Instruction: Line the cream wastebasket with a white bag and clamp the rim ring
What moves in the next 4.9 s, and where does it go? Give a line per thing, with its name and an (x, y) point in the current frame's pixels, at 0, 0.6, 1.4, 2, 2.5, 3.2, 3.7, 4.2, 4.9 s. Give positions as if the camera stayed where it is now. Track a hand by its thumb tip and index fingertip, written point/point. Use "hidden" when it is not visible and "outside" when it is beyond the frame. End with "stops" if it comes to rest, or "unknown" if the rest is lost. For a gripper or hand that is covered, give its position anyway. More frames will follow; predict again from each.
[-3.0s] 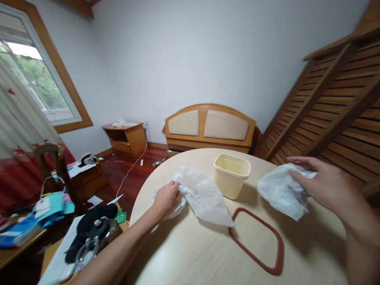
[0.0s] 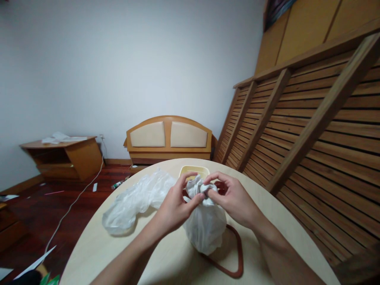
cream wastebasket: (195, 173) (198, 186) (187, 230) stops
white plastic bag: (204, 215) (172, 190) (187, 183) (184, 194) (183, 197) stops
left hand: (204, 195)/(199, 179) (163, 161)/(159, 159) (172, 166)/(174, 158) (185, 186)/(182, 171) (180, 181)/(180, 181) (178, 175)/(178, 176) (177, 174)/(177, 175) (175, 167)/(175, 168) (183, 175)/(181, 173)
right hand: (207, 190)/(203, 185) (201, 192)/(197, 188) (198, 196)/(199, 178) (197, 204)/(193, 199) (196, 184)/(194, 179) (202, 178)/(201, 168) (198, 185)/(196, 184) (201, 187)/(196, 188) (199, 201)/(195, 200)

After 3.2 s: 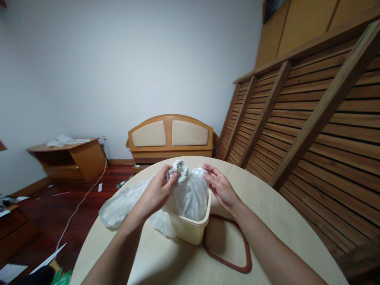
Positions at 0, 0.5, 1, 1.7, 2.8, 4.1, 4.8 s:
white plastic bag: (188, 194) (187, 194) (188, 191) (187, 193) (197, 192) (190, 174) (193, 181)
left hand: (179, 172)/(180, 173) (178, 171)/(178, 172) (176, 164)/(176, 166) (184, 172)/(182, 170) (189, 183)/(186, 162) (202, 185)/(197, 192) (166, 163)/(162, 156)
right hand: (203, 174)/(202, 165) (200, 181)/(197, 180) (202, 183)/(197, 184) (200, 196)/(196, 196) (208, 177)/(200, 164) (198, 182)/(193, 172) (223, 165)/(220, 168)

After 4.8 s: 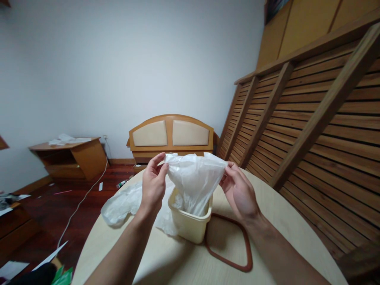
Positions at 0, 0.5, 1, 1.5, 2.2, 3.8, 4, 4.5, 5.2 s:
cream wastebasket: (191, 220) (191, 220) (191, 220) (191, 220) (191, 220) (191, 220) (197, 216) (201, 214) (201, 218)
white plastic bag: (195, 180) (203, 194) (201, 219) (195, 178) (190, 195) (196, 214) (198, 216) (203, 217) (205, 221)
brown rim ring: (229, 241) (229, 241) (229, 241) (229, 241) (229, 241) (229, 241) (229, 241) (229, 241) (251, 226)
left hand: (169, 162)/(164, 155) (165, 162)/(164, 157) (186, 190)/(187, 183) (156, 176)/(159, 158) (159, 173)/(163, 166) (180, 210)/(171, 184) (194, 221)/(184, 194) (198, 234)/(175, 194) (182, 216)/(188, 208)
right hand: (225, 165)/(222, 168) (237, 167)/(236, 177) (206, 214)/(199, 198) (235, 173)/(230, 172) (204, 207)/(203, 208) (212, 232)/(220, 183) (200, 235)/(203, 195) (206, 237)/(209, 193) (256, 208)/(256, 213)

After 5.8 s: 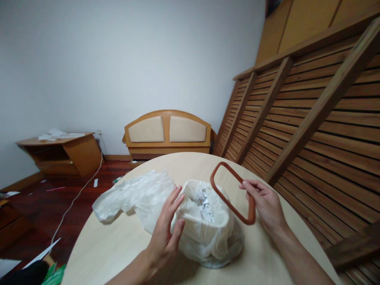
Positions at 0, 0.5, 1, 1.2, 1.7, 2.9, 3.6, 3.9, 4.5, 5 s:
brown rim ring: (233, 192) (220, 222) (206, 197) (206, 196) (209, 199) (204, 200) stops
left hand: (181, 221)/(183, 197) (183, 229)/(191, 217) (175, 210)/(181, 202) (177, 209)/(183, 199) (181, 213)/(187, 201) (182, 212)/(187, 202) (182, 213)/(186, 197) (182, 212)/(186, 196) (182, 213)/(189, 205) (183, 212)/(191, 206)
right hand: (241, 181)/(241, 183) (229, 195)/(227, 195) (239, 196)/(220, 183) (241, 200)/(228, 177) (230, 220)/(215, 188) (227, 226)/(216, 188) (226, 226)/(216, 189) (223, 224)/(216, 188) (224, 224)/(215, 188) (221, 230)/(215, 188)

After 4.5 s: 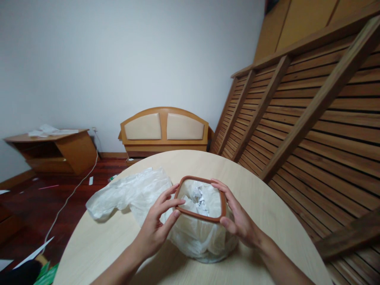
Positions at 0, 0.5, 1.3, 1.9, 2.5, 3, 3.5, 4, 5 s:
cream wastebasket: (201, 218) (201, 218) (200, 220) (199, 229) (222, 194) (225, 191) (222, 188) (182, 167) (158, 162)
white plastic bag: (131, 194) (131, 194) (131, 194) (131, 194) (135, 198) (161, 218) (182, 244) (174, 227) (140, 206)
white plastic bag: (202, 222) (202, 222) (201, 224) (199, 233) (221, 198) (224, 196) (221, 193) (182, 172) (161, 166)
brown rim ring: (201, 199) (200, 198) (201, 202) (201, 211) (224, 177) (226, 175) (224, 173) (184, 155) (157, 150)
left hand: (177, 211)/(185, 203) (179, 210)/(187, 204) (178, 215)/(186, 204) (174, 220)/(187, 198) (151, 202)/(149, 183) (159, 206)/(158, 205) (182, 261)/(191, 211) (175, 229)/(180, 215) (164, 210)/(167, 197)
right hand: (220, 221)/(212, 186) (217, 227)/(212, 186) (218, 231)/(211, 190) (223, 243)/(208, 194) (230, 190)/(237, 171) (230, 186)/(239, 171) (226, 184)/(236, 171) (177, 161)/(189, 157) (190, 214)/(186, 203)

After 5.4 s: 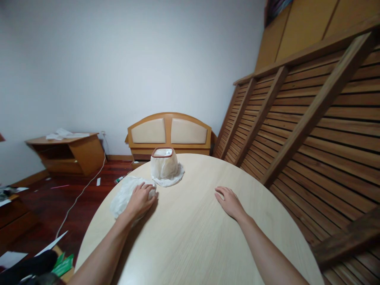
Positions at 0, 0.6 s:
left hand: (154, 194)/(155, 188) (194, 198)/(197, 191)
right hand: (217, 193)/(215, 190) (208, 193)/(207, 187)

